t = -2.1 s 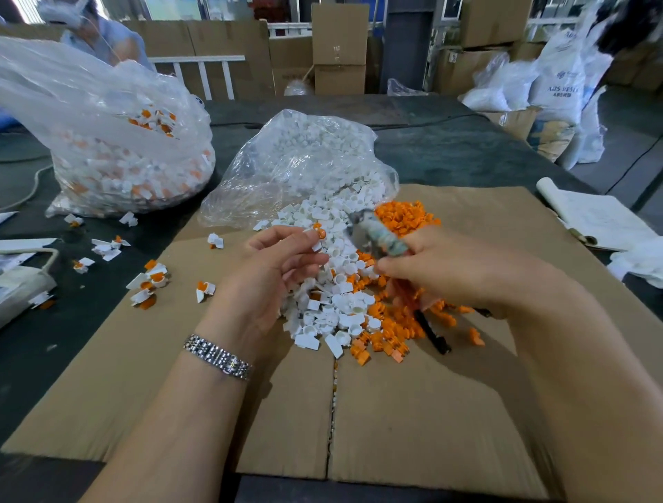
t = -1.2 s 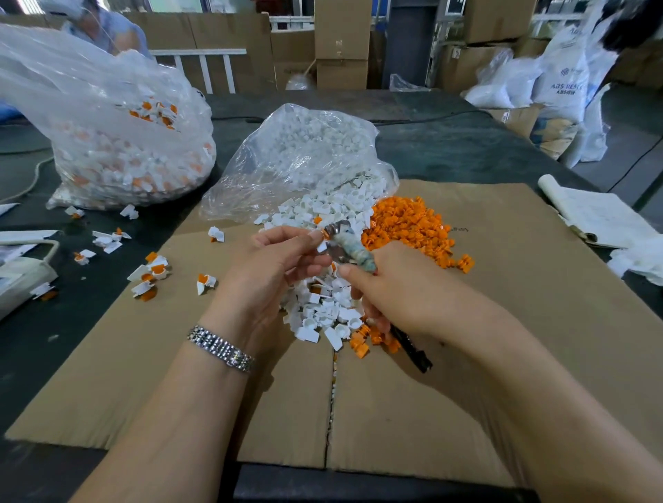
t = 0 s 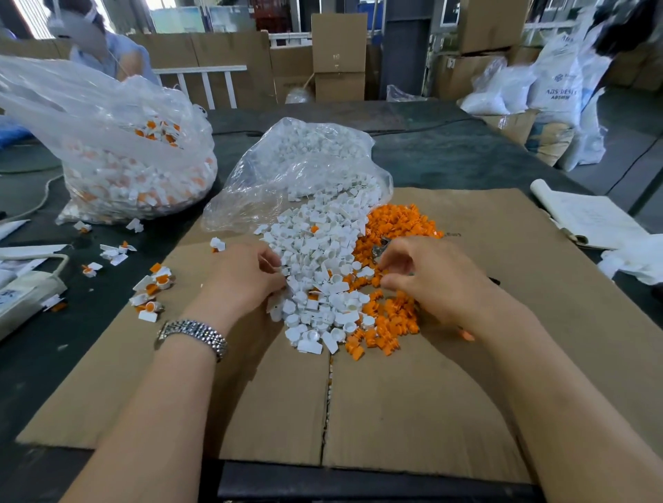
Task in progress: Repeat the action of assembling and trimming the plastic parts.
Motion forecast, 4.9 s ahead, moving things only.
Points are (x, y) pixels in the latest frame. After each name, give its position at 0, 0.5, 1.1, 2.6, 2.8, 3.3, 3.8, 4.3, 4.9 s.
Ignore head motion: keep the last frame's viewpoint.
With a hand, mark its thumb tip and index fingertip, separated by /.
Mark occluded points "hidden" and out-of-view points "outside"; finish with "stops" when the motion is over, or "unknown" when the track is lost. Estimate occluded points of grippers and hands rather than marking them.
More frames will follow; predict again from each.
small white plastic part: hidden (306, 246) (311, 250) (324, 244) (325, 245) (330, 249) (325, 244) (326, 253) (328, 257)
small orange plastic cap: hidden (358, 251) (334, 248) (335, 245) (336, 247) (339, 253) (334, 247) (333, 249) (332, 255)
left hand: (282, 275)/(281, 267) (300, 252)/(304, 242) (309, 255)/(311, 241) (335, 261)/(321, 250) (332, 260)/(322, 248) (329, 250)/(330, 255) (322, 250)/(323, 246) (323, 254)/(324, 253) (328, 257)/(326, 258)
right hand: (378, 275)/(379, 262) (365, 248)/(357, 242) (338, 240)/(336, 239) (339, 251)/(330, 231) (337, 252)/(335, 238) (323, 262)/(342, 248) (329, 254)/(335, 241) (333, 253)/(335, 240) (332, 261)/(331, 245)

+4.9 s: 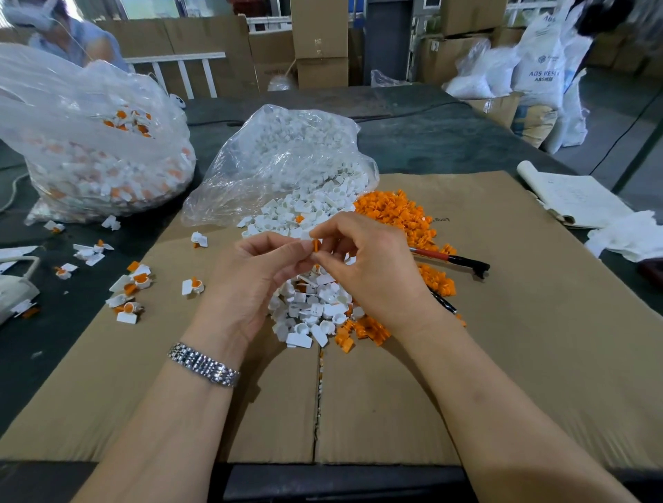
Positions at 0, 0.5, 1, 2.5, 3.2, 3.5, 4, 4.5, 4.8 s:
cutting pliers with taped head: (427, 254) (399, 255) (398, 228) (329, 277) (395, 258) (432, 282) stops
small white plastic part: (312, 247) (303, 241) (295, 228) (293, 233) (303, 246) (308, 260) hidden hidden hidden
small orange plastic cap: (316, 245) (306, 236) (299, 226) (296, 231) (309, 240) (314, 258) hidden hidden hidden
left hand: (313, 247)/(310, 248) (301, 240)/(298, 235) (296, 230)/(297, 230) (291, 240)/(287, 244) (296, 237)/(303, 250) (300, 251)/(303, 265) (309, 260)/(303, 272) (305, 263)/(305, 273) (222, 241)/(221, 246)
right hand: (317, 251)/(315, 234) (382, 274)/(409, 252) (380, 229)/(395, 254) (304, 266)/(333, 294) (370, 265)/(405, 256) (325, 261)/(317, 243) (322, 265)/(313, 265) (334, 268)/(312, 270) (383, 244)/(369, 244)

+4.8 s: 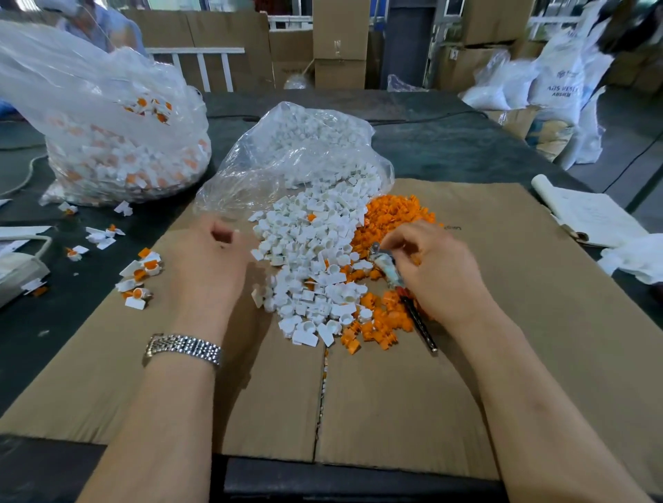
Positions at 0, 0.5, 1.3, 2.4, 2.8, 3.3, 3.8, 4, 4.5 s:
cutting pliers with taped head: (400, 285) (400, 285) (400, 285) (400, 285) (400, 285) (400, 285) (400, 285) (400, 285) (414, 263)
small white plastic part: hidden hidden (299, 251) (335, 265) (334, 258) (335, 257) (335, 252) (335, 257) (322, 248)
small orange plastic cap: hidden hidden (356, 256) (344, 260) (345, 256) (345, 252) (344, 253) (338, 251) (325, 240)
left hand: (235, 233)/(234, 238) (272, 278)/(277, 261) (299, 251)/(290, 245) (336, 271)/(341, 250) (334, 262)/(333, 241) (339, 259)/(340, 239) (345, 260)/(335, 251) (335, 257)/(328, 253) (325, 244)/(317, 243)
right hand: (395, 247)/(382, 246) (360, 275)/(365, 273) (366, 255)/(359, 248) (348, 257)/(346, 252) (350, 264)/(342, 243) (349, 261)/(344, 240) (345, 260)/(341, 240) (358, 251)/(365, 231) (397, 264)/(419, 278)

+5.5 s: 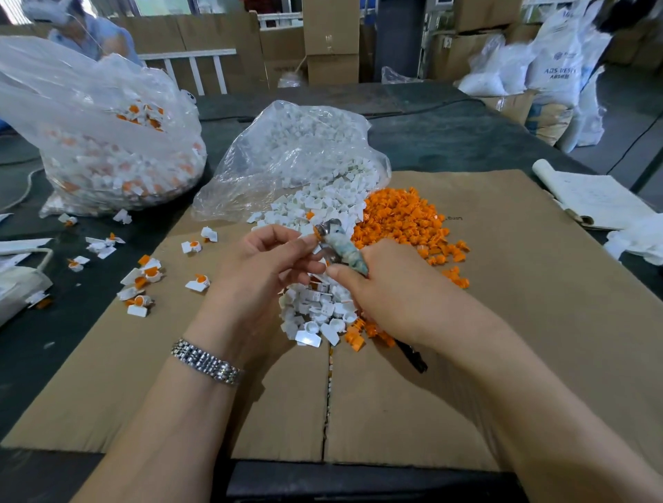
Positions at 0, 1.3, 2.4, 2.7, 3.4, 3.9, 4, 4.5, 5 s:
cutting pliers with taped head: (363, 272) (431, 322) stops
small white plastic part: (315, 239) (322, 249) (230, 249) hidden hidden hidden hidden hidden hidden
small orange plastic cap: (318, 235) (328, 244) (237, 249) hidden hidden hidden hidden hidden hidden
small white plastic part: hidden hidden hidden hidden hidden (282, 273) (284, 273) (277, 253) (321, 240)
small orange plastic cap: hidden hidden hidden hidden hidden hidden hidden (354, 255) (336, 238)
left hand: (315, 241)/(308, 244) (316, 240)/(318, 252) (212, 244)/(213, 245) (258, 257)/(270, 246) (267, 279)/(270, 267) (282, 274)/(283, 265) (284, 274)/(286, 264) (275, 259)/(281, 244) (316, 250)/(321, 233)
right hand: (324, 265)/(358, 292) (323, 250)/(340, 260) (368, 263)/(364, 259) (367, 271)/(356, 261) (364, 246)/(366, 240) (352, 248)/(362, 243) (352, 249)/(360, 245) (353, 247)/(359, 240) (345, 237)/(345, 233)

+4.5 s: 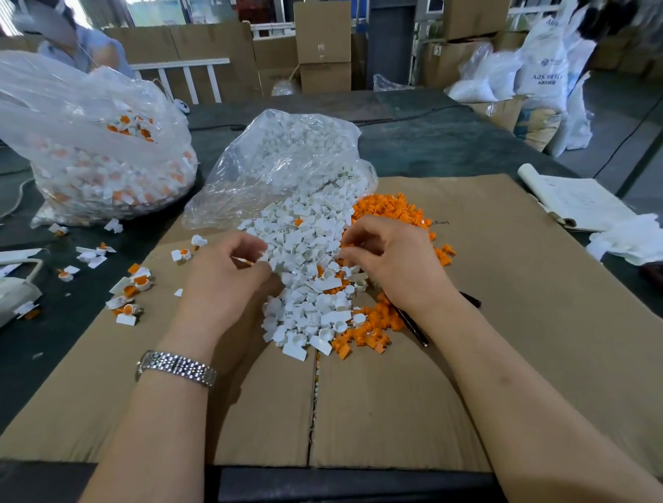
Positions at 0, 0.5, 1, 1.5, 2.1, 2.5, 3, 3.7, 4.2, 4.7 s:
cutting pliers with taped head: (406, 319) (406, 319) (406, 319) (406, 319) (406, 319) (406, 319) (406, 319) (391, 284) (382, 263) (343, 283)
small white plastic part: (265, 258) (306, 245) (319, 253) (309, 243) (306, 243) (311, 247) (310, 250) (304, 246) (298, 241) (295, 239)
small orange plastic cap: (341, 259) (321, 243) (326, 249) (316, 231) (317, 241) (320, 245) (318, 246) (309, 244) (303, 238) (300, 238)
left hand: (264, 265)/(269, 249) (302, 254)/(306, 239) (319, 255)/(322, 237) (308, 247)/(309, 232) (304, 250)/(312, 235) (306, 242)/(315, 242) (311, 249)/(314, 246) (306, 246)/(303, 241) (301, 243)/(296, 240) (299, 244)/(290, 245)
right hand: (340, 251)/(345, 244) (330, 242)/(330, 237) (328, 245)/(328, 246) (320, 236)/(326, 236) (323, 249)/(314, 228) (325, 251)/(321, 232) (326, 250)/(320, 234) (376, 291)/(409, 282) (376, 268)/(383, 282) (324, 277)/(344, 302)

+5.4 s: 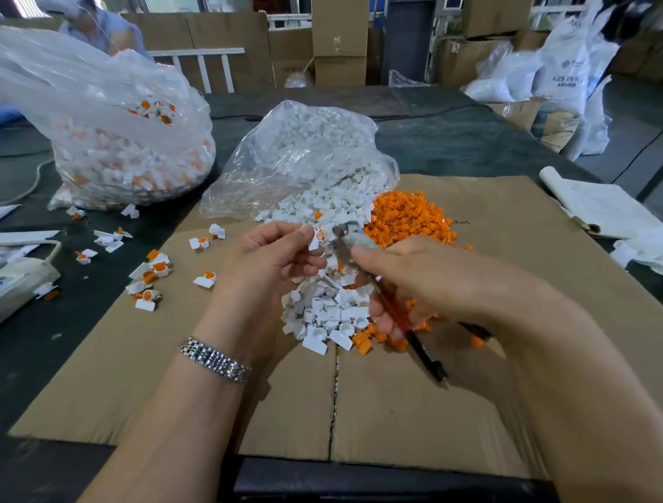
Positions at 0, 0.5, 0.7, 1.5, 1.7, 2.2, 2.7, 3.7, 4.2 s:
cutting pliers with taped head: (378, 278) (417, 252) (494, 268) stops
small white plastic part: (314, 240) (261, 253) (277, 247) hidden hidden hidden hidden hidden hidden
small orange plastic cap: (320, 235) (266, 256) (266, 255) hidden hidden hidden hidden hidden hidden
small white plastic part: hidden hidden hidden (321, 285) (311, 269) (330, 245) (339, 248) (337, 248) (330, 249)
small orange plastic cap: hidden hidden hidden hidden (371, 250) (355, 245) (347, 242) (348, 247) (336, 245)
left hand: (310, 231)/(314, 237) (243, 238)/(252, 235) (272, 248)/(287, 237) (321, 281)/(322, 277) (307, 261)/(314, 260) (326, 251)/(331, 237) (334, 254)/(345, 235) (338, 254)/(337, 241) (333, 252)/(329, 245)
right hand: (350, 246)/(366, 297) (382, 259)/(417, 246) (383, 250)/(399, 234) (383, 244)/(391, 243) (372, 244)/(376, 241) (361, 234)/(359, 236) (352, 240)/(356, 234) (347, 258)/(348, 244) (372, 245)/(391, 226)

